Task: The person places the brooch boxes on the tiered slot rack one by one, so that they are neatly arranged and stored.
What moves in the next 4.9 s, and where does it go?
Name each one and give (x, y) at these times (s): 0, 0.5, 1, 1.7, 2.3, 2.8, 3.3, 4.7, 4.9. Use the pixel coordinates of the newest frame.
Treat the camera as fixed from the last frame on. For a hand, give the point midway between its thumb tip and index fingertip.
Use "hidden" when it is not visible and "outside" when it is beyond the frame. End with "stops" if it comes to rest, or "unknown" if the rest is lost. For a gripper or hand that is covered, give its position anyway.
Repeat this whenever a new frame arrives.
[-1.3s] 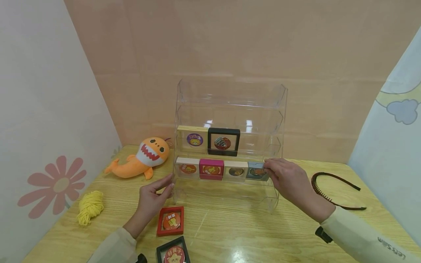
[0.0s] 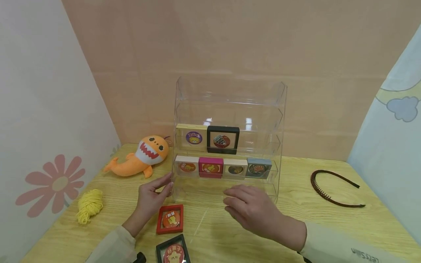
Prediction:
black brooch box with red badge: (173, 253) (173, 253) (173, 253) (177, 258) (176, 259) (178, 256) (189, 229) (197, 182) (196, 183)
right hand: (226, 208) (196, 241) (183, 245) (186, 254) (186, 257) (188, 250) (200, 223) (208, 182) (206, 182)

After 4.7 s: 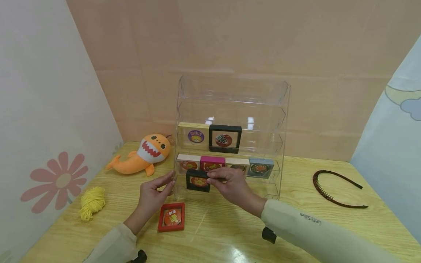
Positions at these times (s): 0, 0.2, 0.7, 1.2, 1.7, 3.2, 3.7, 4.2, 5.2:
black brooch box with red badge: (199, 181) (198, 181) (194, 184) (192, 185) (191, 188) stops
right hand: (209, 181) (208, 181) (204, 184) (202, 186) (200, 187) (197, 189) (198, 188) (195, 195) (179, 218)

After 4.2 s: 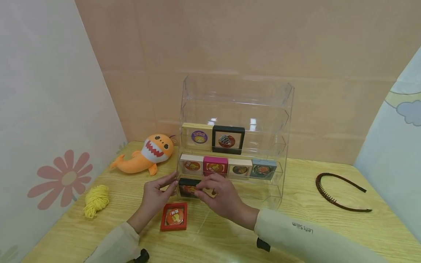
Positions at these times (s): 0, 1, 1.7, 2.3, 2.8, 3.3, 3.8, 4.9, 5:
red brooch box: (174, 216) (174, 216) (177, 224) (178, 226) (179, 226) (179, 229) (187, 230) (218, 206) (219, 202)
right hand: (197, 195) (181, 217) (186, 222) (187, 226) (190, 227) (190, 227) (197, 228) (230, 206) (232, 203)

